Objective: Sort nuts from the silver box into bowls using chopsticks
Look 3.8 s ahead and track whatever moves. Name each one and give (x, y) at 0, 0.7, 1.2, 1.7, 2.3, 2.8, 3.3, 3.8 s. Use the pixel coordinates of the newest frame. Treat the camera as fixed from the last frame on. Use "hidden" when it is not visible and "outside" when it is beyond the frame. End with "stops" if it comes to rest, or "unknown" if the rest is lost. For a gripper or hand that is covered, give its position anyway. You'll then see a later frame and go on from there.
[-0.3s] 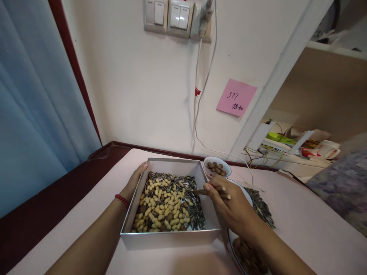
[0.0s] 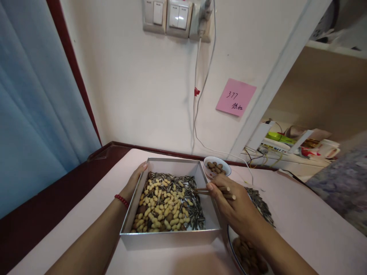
pair of wooden chopsticks: (216, 192) (215, 192) hidden hidden (210, 192) (226, 198) (249, 205) (280, 213)

